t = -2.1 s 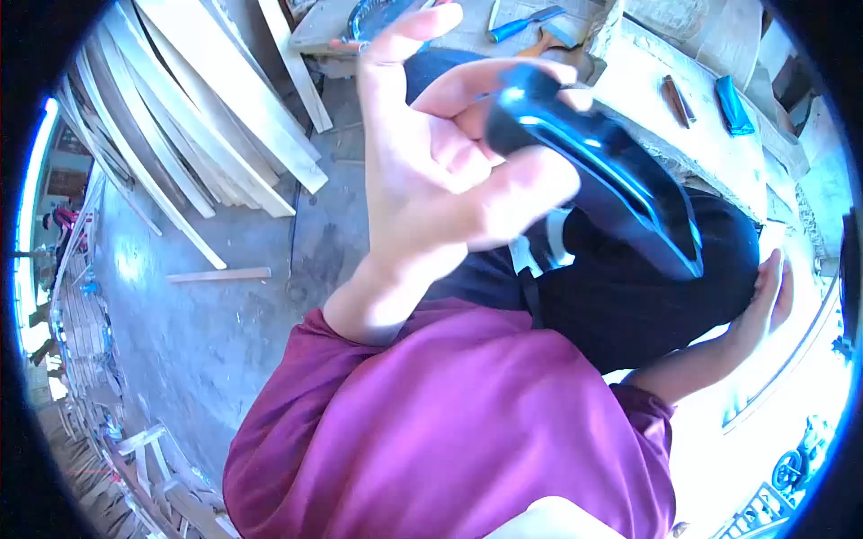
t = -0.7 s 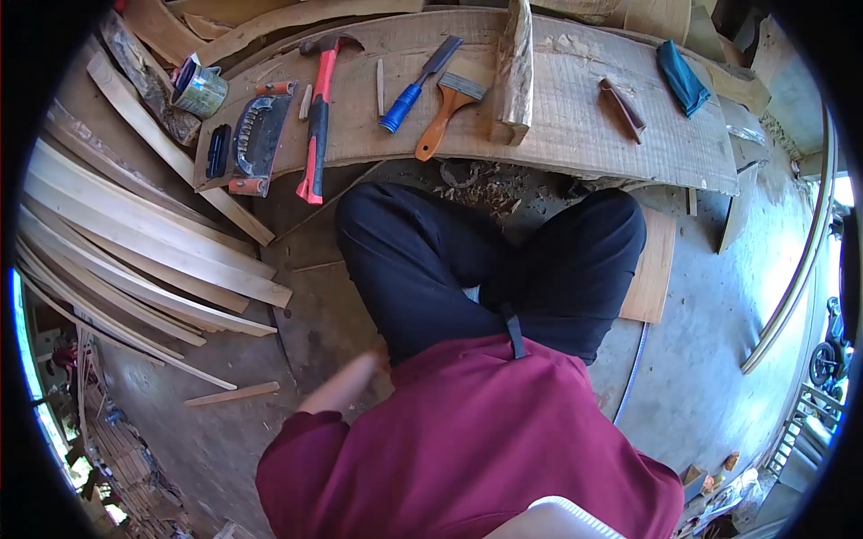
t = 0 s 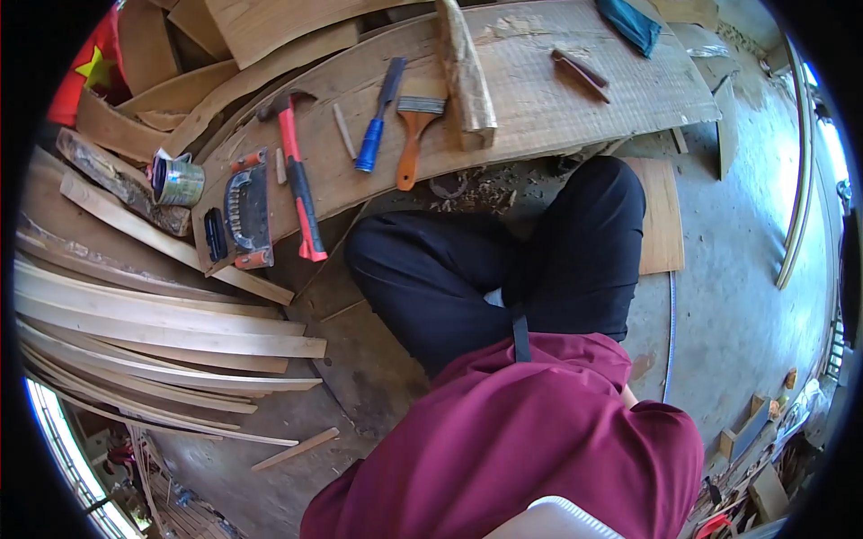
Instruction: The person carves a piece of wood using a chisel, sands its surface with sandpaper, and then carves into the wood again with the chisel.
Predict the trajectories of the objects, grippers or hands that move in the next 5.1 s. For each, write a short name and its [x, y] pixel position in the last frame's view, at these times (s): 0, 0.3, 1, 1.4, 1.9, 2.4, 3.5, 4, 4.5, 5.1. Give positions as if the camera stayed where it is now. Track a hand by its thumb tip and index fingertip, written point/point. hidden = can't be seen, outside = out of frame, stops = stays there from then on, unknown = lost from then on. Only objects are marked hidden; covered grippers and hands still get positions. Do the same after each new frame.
paintbrush with orange handle: [414, 132] [414, 132] [414, 132] [418, 117] [418, 101] [475, 38] [522, 36] [491, 28] [443, 5] [362, 70]
rough piece of wood: [464, 74] [464, 74] [464, 74] [487, 72] [513, 66] [584, 53] stops
left hand: [399, 336]/[396, 334] [408, 331]/[405, 331] [404, 180]/[388, 170] [419, 185]/[416, 149] [413, 113]/[408, 96] [486, 36]/[486, 25] [519, 27]/[528, 16] [492, 32]/[496, 20] [440, 14]/[451, 1] [368, 107]/[371, 83]
right hand: [566, 336]/[570, 342] [581, 338]/[585, 341] [460, 148]/[495, 90] [505, 150]/[530, 108] [532, 128]/[560, 101] [592, 105]/[620, 95] [583, 111]/[619, 110] stops

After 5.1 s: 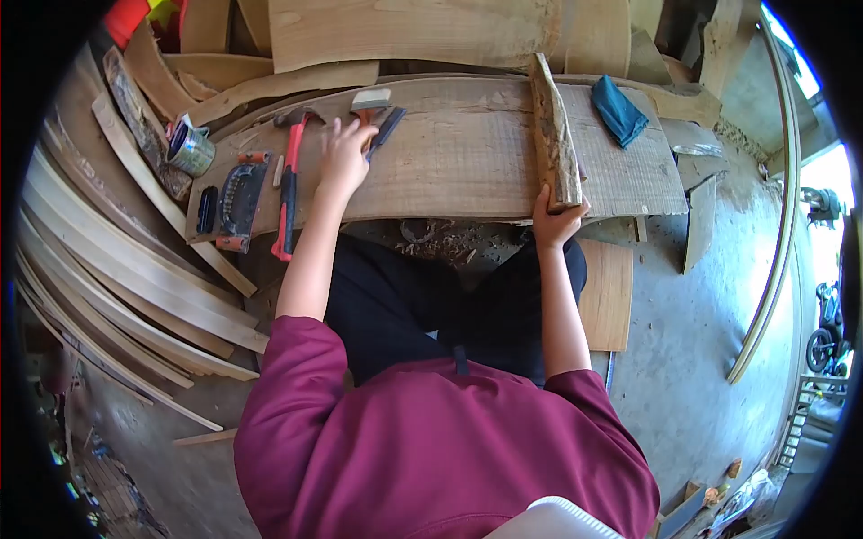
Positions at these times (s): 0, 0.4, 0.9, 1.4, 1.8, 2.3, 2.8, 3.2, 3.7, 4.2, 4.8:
rough piece of wood: [554, 135] [552, 134] [552, 135] [516, 145] [468, 148] [458, 122] stops
chisel with blue handle: [382, 136] [382, 136] [382, 136] [382, 136] [373, 153] [408, 197] [418, 217] [432, 176] [424, 206] [436, 158] [440, 153]
left hand: [363, 144]/[371, 124] [271, 507]/[380, 532] [232, 525]/outside [407, 165]/[388, 144] [369, 180]/[354, 177] [397, 225]/[385, 211] [410, 252]/[401, 229] [429, 210]/[417, 187] [415, 242]/[408, 216] [433, 190]/[424, 169] [437, 190]/[433, 163]
right hand: [542, 186]/[576, 190] [542, 188]/[582, 192] [541, 188]/[585, 191] [501, 207]/[535, 206] [457, 213]/[490, 186] [441, 183]/[477, 147] stops

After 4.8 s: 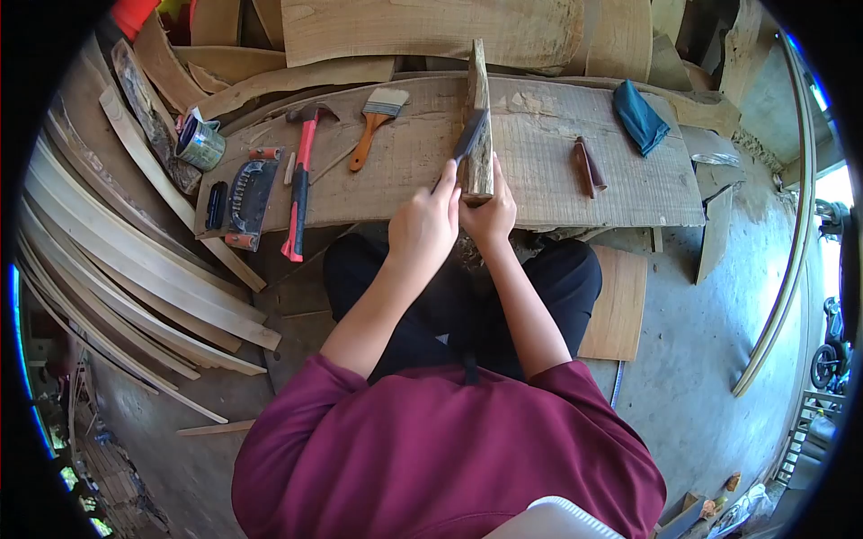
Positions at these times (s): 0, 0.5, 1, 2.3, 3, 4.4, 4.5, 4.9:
chisel with blue handle: [458, 158] [446, 194] [446, 143] [438, 104] [418, 99] [456, 144] [465, 139] [490, 132]
left hand: [454, 195]/[451, 167] [438, 244]/[434, 211] [446, 192]/[443, 167] [451, 156]/[446, 138] [454, 145]/[448, 126] [458, 185]/[457, 153] [467, 176]/[464, 147] [459, 179]/[463, 141]

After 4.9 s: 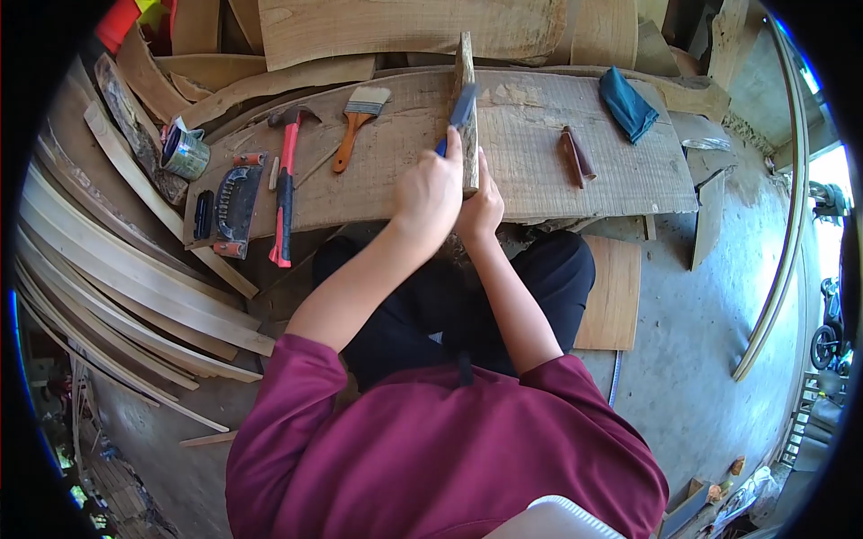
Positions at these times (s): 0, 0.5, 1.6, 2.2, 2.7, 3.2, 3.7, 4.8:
rough piece of wood: [465, 116] [466, 116] [482, 145] [480, 143] [500, 122] [498, 121] [497, 120] [498, 128]
chisel with blue handle: [454, 127] [448, 137] [441, 256] [446, 255] [446, 208] [445, 207] [469, 176] [445, 194]
left hand: [443, 175]/[446, 136] [449, 175]/[443, 146] [433, 295]/[422, 277] [434, 290]/[431, 265] [438, 237]/[434, 215] [437, 238]/[435, 216] [465, 204]/[462, 183] [440, 218]/[441, 197]
right hand: [441, 185]/[483, 150] [439, 183]/[482, 151] [498, 210]/[497, 218] [473, 233]/[521, 180] [476, 192]/[526, 159] [479, 195]/[527, 144] stops

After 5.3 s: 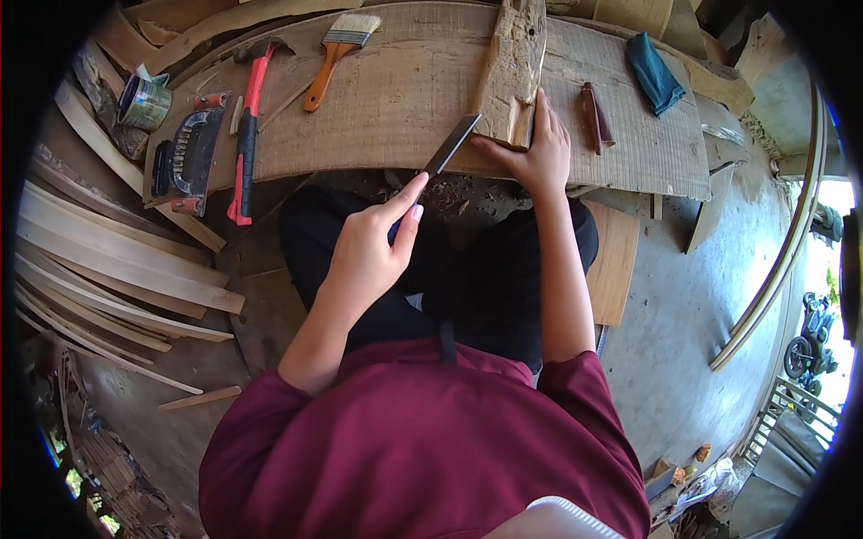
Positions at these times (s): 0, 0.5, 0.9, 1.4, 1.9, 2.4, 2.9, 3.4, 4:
chisel with blue handle: [430, 174] [443, 134] [447, 118] [439, 140] [449, 123] [457, 97] [464, 70] [459, 100] [464, 95]
left hand: [419, 208]/[422, 177] [437, 165]/[440, 133] [437, 152]/[443, 122] [428, 171]/[437, 139] [443, 154]/[450, 122] [451, 126]/[457, 97] [460, 95]/[465, 70] [451, 136]/[459, 103] [456, 130]/[464, 99]

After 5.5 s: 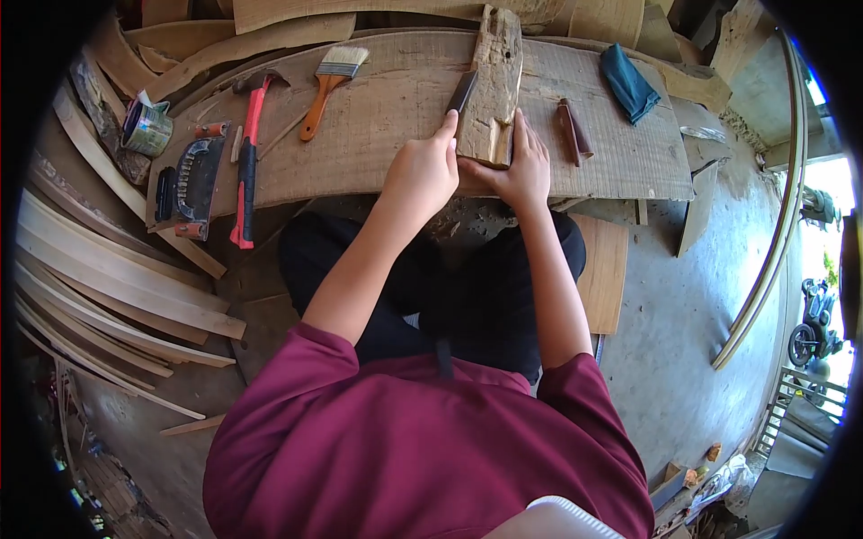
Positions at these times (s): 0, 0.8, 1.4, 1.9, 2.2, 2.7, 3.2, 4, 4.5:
chisel with blue handle: [454, 110] [454, 108] [448, 112] [452, 116] [450, 110] [450, 114] [456, 94] [427, 161] [445, 194]
left hand: [451, 143]/[454, 114] [454, 142]/[447, 114] [445, 144]/[442, 112] [451, 149]/[448, 117] [446, 143]/[445, 112] [448, 152]/[445, 121] [457, 123]/[452, 94] [426, 191]/[420, 161] [449, 241]/[436, 207]
right hand: [461, 164]/[523, 113] [461, 165]/[523, 113] [460, 164]/[524, 113] [461, 165]/[524, 112] [460, 163]/[524, 113] [461, 163]/[522, 111] [462, 164]/[523, 113] [461, 165]/[524, 113] [476, 194]/[502, 177]

